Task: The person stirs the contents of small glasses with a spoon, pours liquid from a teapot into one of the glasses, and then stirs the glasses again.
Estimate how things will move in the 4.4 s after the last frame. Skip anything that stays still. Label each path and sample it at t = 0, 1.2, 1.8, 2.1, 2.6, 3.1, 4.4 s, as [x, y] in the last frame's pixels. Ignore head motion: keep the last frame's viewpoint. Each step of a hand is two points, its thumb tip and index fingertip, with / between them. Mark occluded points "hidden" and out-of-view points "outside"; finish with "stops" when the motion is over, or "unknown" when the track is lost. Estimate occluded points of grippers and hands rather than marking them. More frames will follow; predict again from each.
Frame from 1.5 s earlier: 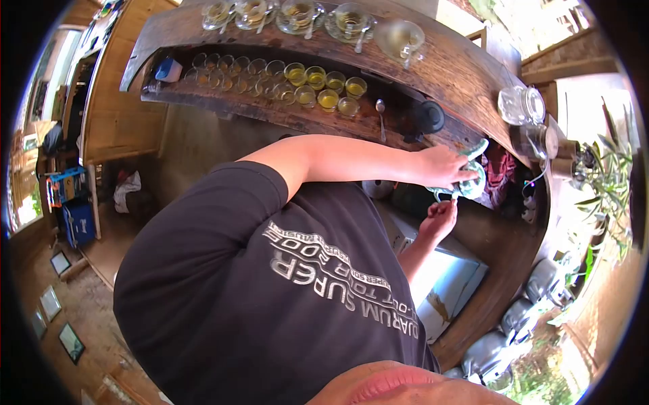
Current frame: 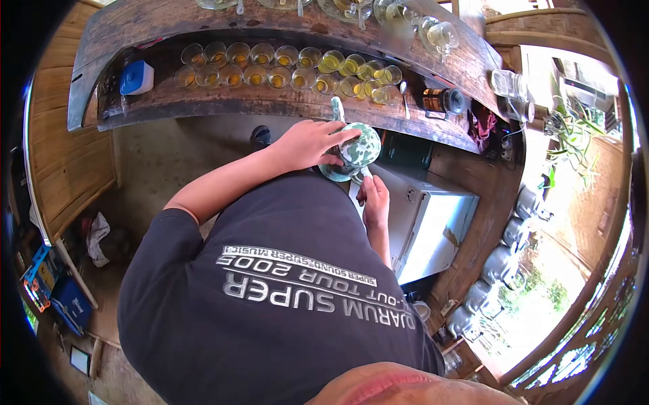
green and white mottled teapot: [352, 150] [357, 148] [356, 149] [356, 147] [366, 147] [360, 151] [458, 168]
left hand: [339, 161]/[359, 128] [345, 157]/[365, 120] [345, 156]/[365, 121] [346, 156]/[365, 121] [358, 157]/[379, 121] [353, 161]/[370, 126] [469, 181]/[484, 161]
right hand: [367, 173]/[363, 187] [374, 169]/[371, 185] [374, 169]/[371, 185] [373, 169]/[369, 184] [380, 169]/[373, 183] [371, 170]/[367, 184] [460, 182]/[455, 192]

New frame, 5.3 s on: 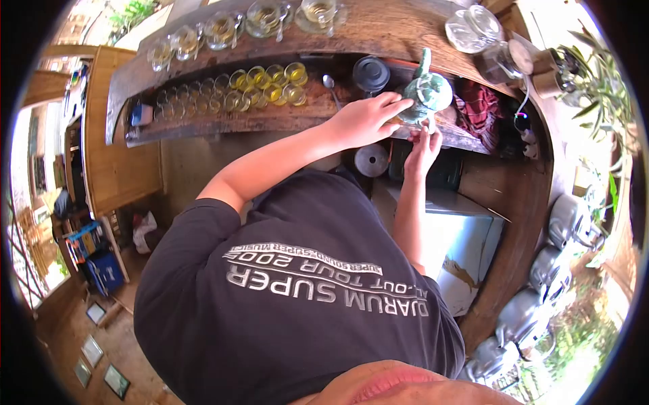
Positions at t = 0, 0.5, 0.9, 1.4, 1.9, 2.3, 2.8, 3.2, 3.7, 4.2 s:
metal spoon: [332, 90] [332, 90] [334, 89] [338, 89] [234, 100] [219, 96] [223, 99] [222, 98] [225, 96] hidden
left hand: [395, 125]/[410, 99] [268, 154]/[264, 136] [226, 130]/[224, 115] [209, 115]/[213, 101] [205, 107]/[209, 96] [213, 107]/[218, 91] [220, 108]/[225, 90] [220, 108]/[224, 91] [226, 107]/[228, 89] [227, 104]/[229, 86]
right hand: [426, 124]/[426, 121] [338, 131]/[342, 128] [333, 102]/[342, 98] [331, 98]/[341, 100] [239, 100]/[242, 101] [220, 96]/[224, 91] [226, 96]/[227, 94] [224, 96]/[227, 95] [230, 93]/[231, 94] [234, 95]/[235, 97]

